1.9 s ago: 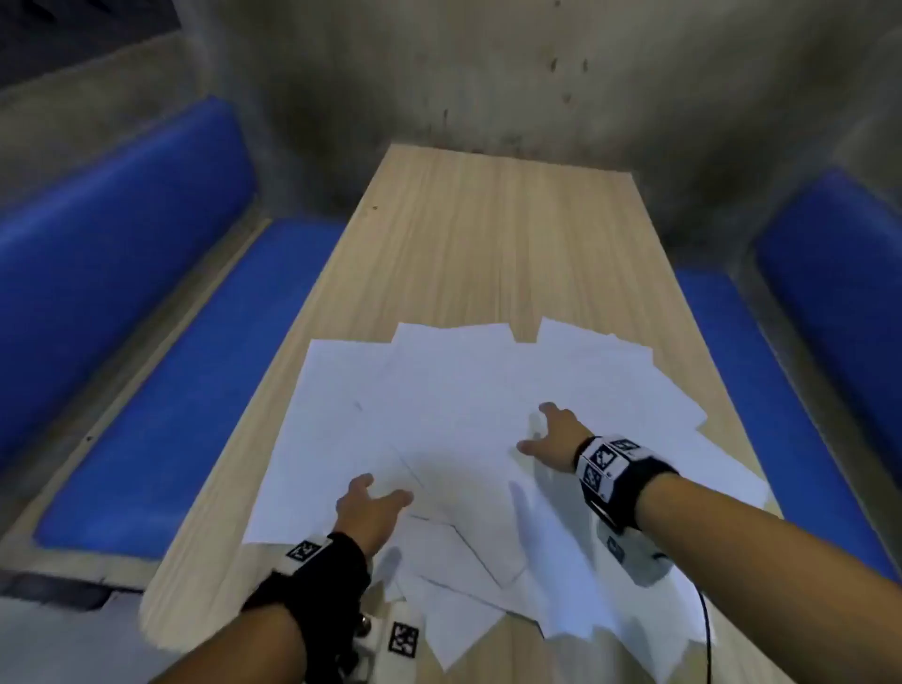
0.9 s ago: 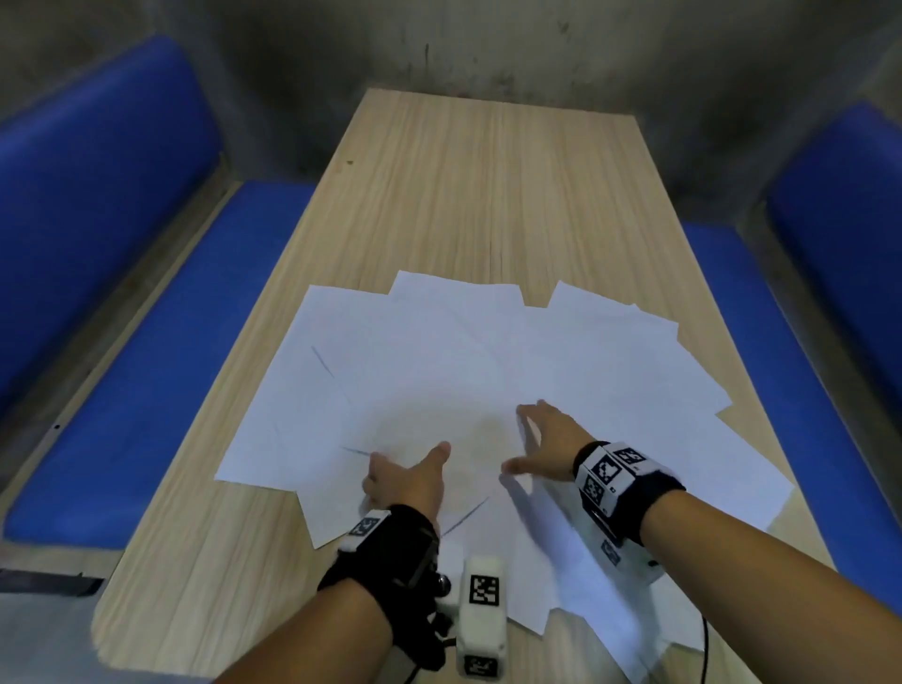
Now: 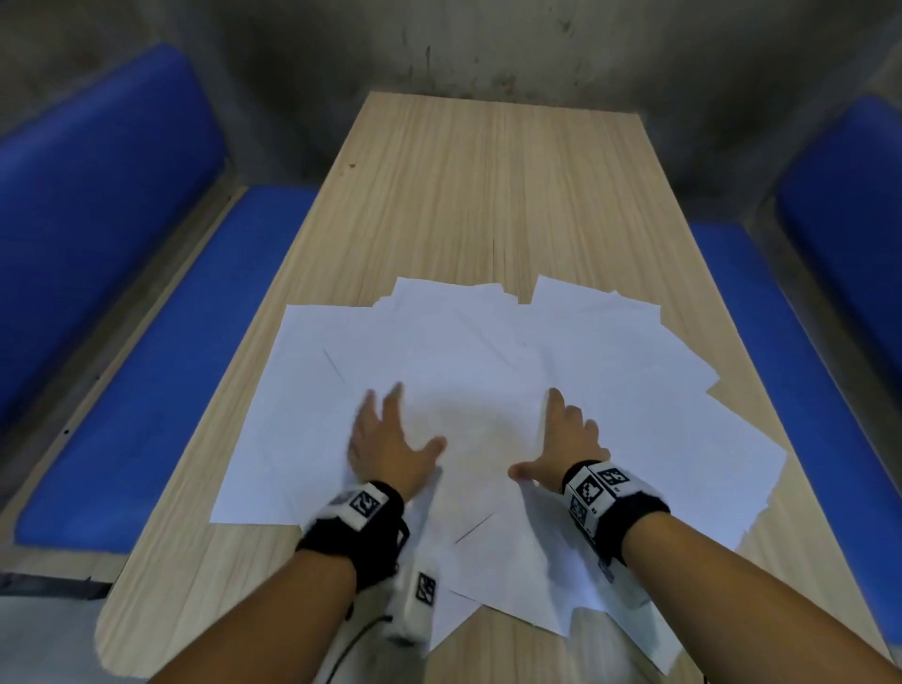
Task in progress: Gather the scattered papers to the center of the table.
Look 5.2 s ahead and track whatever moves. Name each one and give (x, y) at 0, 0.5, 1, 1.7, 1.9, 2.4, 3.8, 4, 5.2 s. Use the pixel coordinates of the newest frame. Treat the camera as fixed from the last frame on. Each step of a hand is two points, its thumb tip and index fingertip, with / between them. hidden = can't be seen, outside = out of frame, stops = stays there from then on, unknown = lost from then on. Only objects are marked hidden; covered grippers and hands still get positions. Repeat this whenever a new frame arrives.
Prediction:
white paper sheets: (482, 430) (479, 436) (476, 425) (484, 426) (484, 445) (483, 445) (487, 454) (492, 454) (456, 413)
left hand: (441, 435)/(390, 383) (424, 402)/(372, 402) (400, 449)/(398, 437) (419, 382)/(385, 351) (442, 406)/(415, 380) (324, 459)/(244, 408) (316, 458)/(314, 453) (347, 480)/(339, 475) (234, 404)/(229, 392)
right hand: (508, 472)/(552, 393) (497, 477)/(546, 421) (543, 401)/(589, 395) (531, 385)/(533, 383) (523, 420)/(542, 404) (579, 444)/(601, 440) (577, 445)/(610, 450) (575, 443)/(611, 449) (588, 439)/(628, 442)

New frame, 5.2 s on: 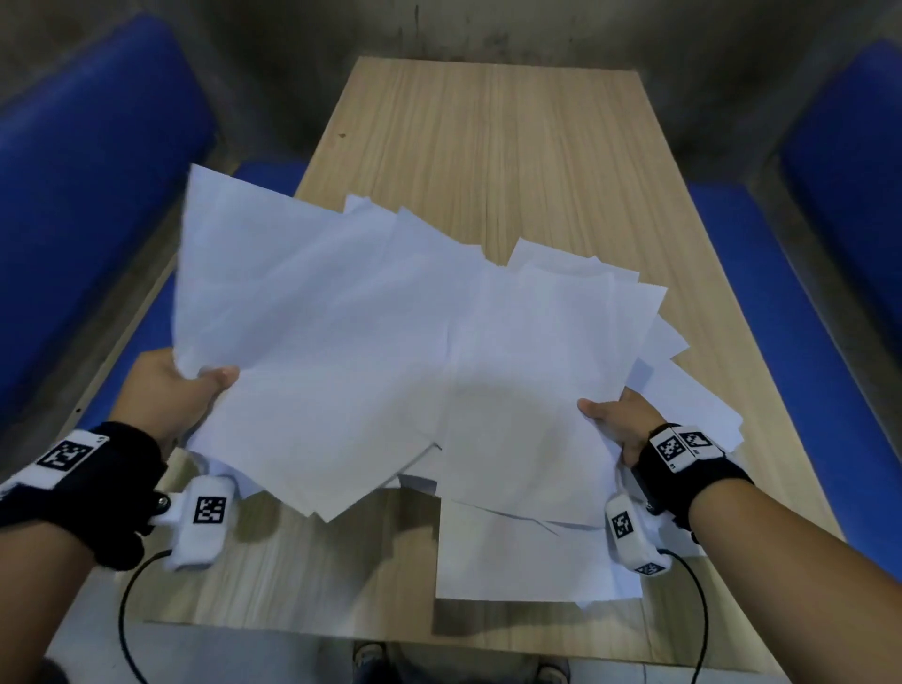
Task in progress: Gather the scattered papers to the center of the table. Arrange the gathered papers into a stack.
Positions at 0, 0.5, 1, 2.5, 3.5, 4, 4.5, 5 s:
white paper sheets: (448, 374) (419, 342) (491, 410) (497, 389) (462, 411) (469, 414) (465, 411) (476, 409)
left hand: (230, 369)/(225, 357) (187, 349)/(169, 357) (408, 465)/(393, 437) (433, 357)/(440, 349) (364, 411)/(352, 393) (363, 413)/(354, 396) stops
right hand: (579, 397)/(620, 400) (581, 396)/(609, 398) (542, 400)/(562, 407) (565, 383)/(553, 382) (649, 388)/(719, 393) (655, 403)/(682, 414) (678, 396)/(676, 416) (644, 376)/(652, 368)

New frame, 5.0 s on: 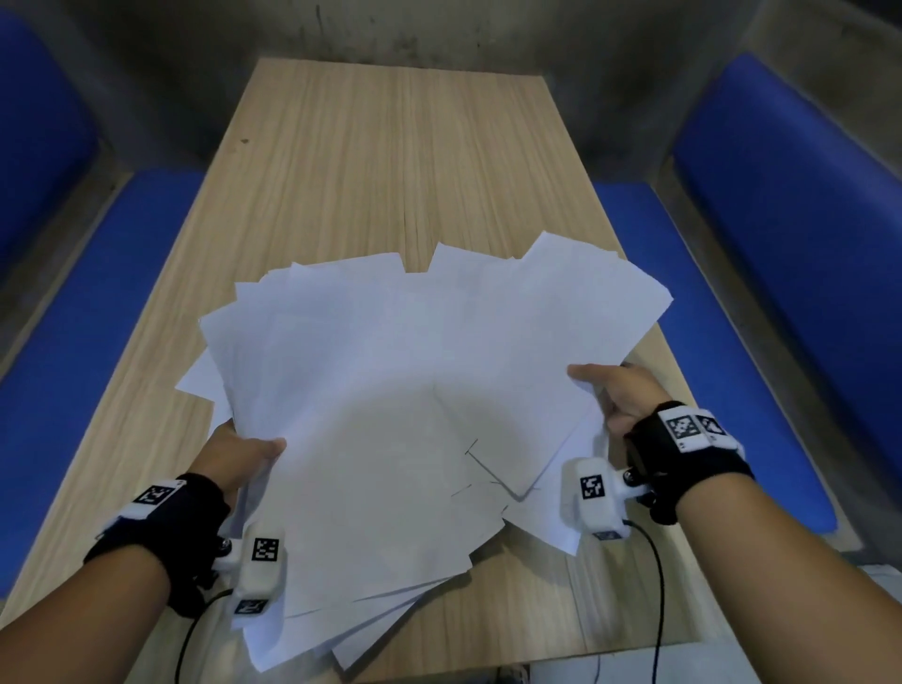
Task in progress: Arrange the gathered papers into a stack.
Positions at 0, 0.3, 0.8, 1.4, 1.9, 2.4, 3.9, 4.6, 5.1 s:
white paper sheets: (402, 423) (419, 402) (398, 401) (407, 411) (428, 419) (450, 389) (432, 392) (429, 389) (449, 402)
left hand: (282, 445)/(268, 430) (280, 445)/(269, 430) (310, 424)/(307, 418) (337, 356)/(348, 369) (366, 395)/(371, 372) (329, 404)/(249, 366) (286, 410)/(219, 409) (280, 372)/(199, 321) (340, 404)/(288, 379)
right hand: (560, 374)/(569, 365) (577, 292)/(576, 258) (468, 347)/(493, 327) (493, 345)/(493, 331) (502, 402)/(497, 372) (562, 403)/(562, 384) (535, 405)/(526, 383) (532, 406)/(533, 394) (534, 409)/(538, 398)

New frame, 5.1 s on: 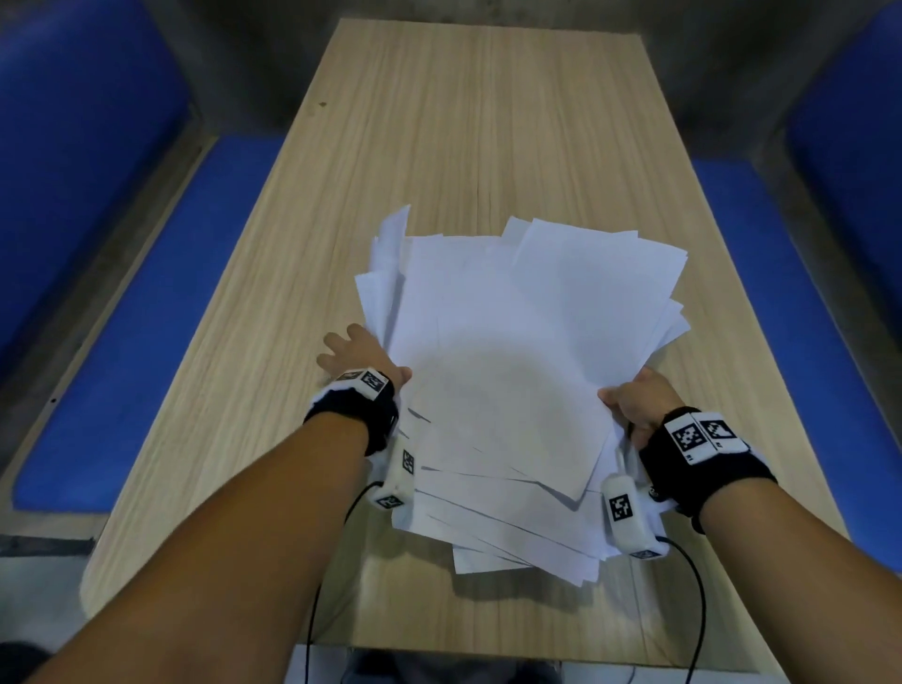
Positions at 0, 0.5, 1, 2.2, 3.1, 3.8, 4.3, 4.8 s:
white paper sheets: (514, 384) (487, 363) (461, 306) (484, 398) (519, 403) (511, 410) (513, 416) (534, 271)
left hand: (405, 374)/(356, 345) (359, 318)/(344, 307) (320, 207)/(340, 184) (431, 336)/(415, 306) (463, 361)/(434, 328) (451, 391)/(422, 340) (452, 401)/(430, 374) (439, 284)/(427, 255)
right hand: (605, 400)/(609, 389) (601, 394)/(608, 381) (604, 400)/(602, 379) (584, 352)/(561, 347) (571, 366)/(597, 386) (558, 376)/(583, 386) (576, 372)/(591, 369) (604, 319)/(609, 293)

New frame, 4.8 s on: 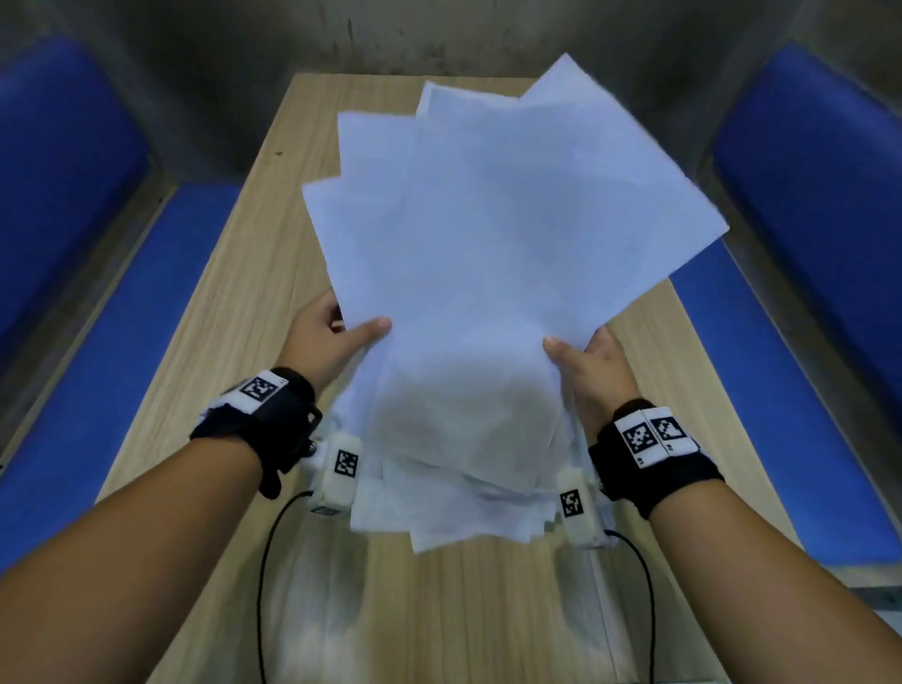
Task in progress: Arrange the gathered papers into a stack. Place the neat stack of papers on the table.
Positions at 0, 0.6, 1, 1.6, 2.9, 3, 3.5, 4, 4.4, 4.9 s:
white paper sheets: (476, 303) (478, 225) (475, 217) (486, 237) (461, 226) (459, 226) (445, 254) (465, 234) (437, 288) (439, 270)
left hand: (386, 322)/(374, 295) (321, 225)/(299, 258) (382, 274)/(372, 214) (389, 323)/(376, 291) (375, 267)/(356, 230) (376, 266)/(358, 234) (396, 286)/(328, 226) (401, 192)/(367, 25) (351, 287)/(341, 245) (287, 300)/(273, 278)
right hand: (545, 344)/(549, 319) (556, 306)/(571, 289) (559, 282)/(583, 298) (534, 303)/(579, 313) (663, 247)/(576, 236) (567, 255)/(536, 261) (527, 310)/(550, 258) (548, 258)/(548, 202) (512, 265)/(522, 238) (619, 288)/(625, 259)

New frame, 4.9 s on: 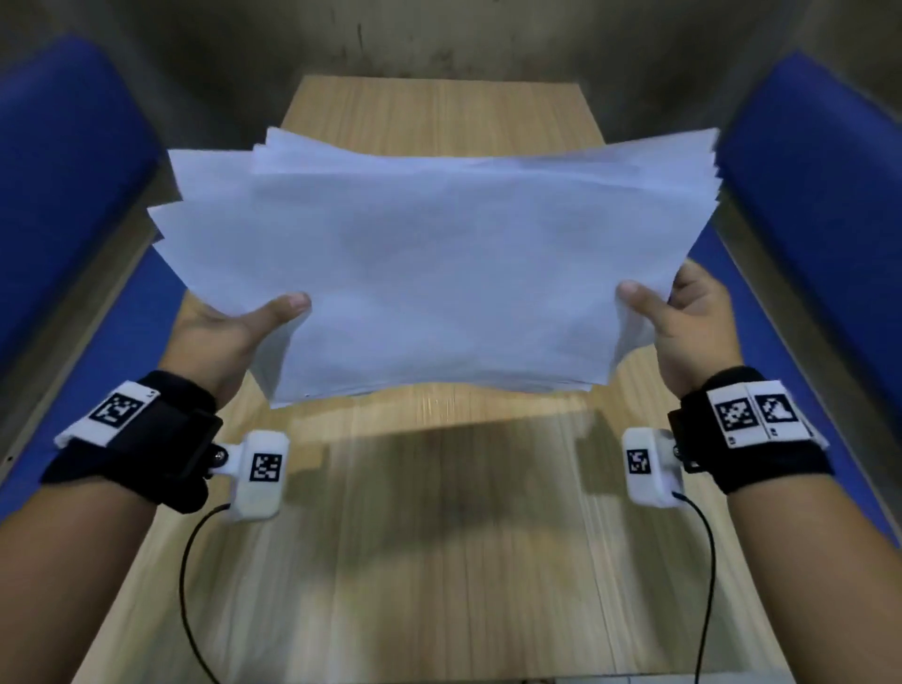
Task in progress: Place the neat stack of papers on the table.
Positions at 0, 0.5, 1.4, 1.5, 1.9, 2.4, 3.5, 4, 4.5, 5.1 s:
white paper sheets: (448, 268) (435, 349) (429, 395) (432, 397) (440, 401) (444, 389) (444, 374) (443, 349) (458, 307) (465, 291)
left hand: (302, 295)/(288, 274) (305, 328)/(314, 294) (297, 395)/(332, 398) (313, 406)/(338, 407) (318, 380)/(330, 414) (345, 415)/(344, 391) (329, 382)/(326, 348) (340, 367)/(321, 334) (428, 266)/(439, 251) (389, 266)/(374, 222)
right hand: (622, 288)/(629, 260) (599, 301)/(611, 305) (585, 432)/(581, 428) (573, 437)/(585, 442) (563, 420)/(600, 419) (570, 425)/(561, 384) (567, 385)/(582, 350) (571, 355)/(574, 337) (542, 249)/(528, 243) (559, 272)/(624, 224)

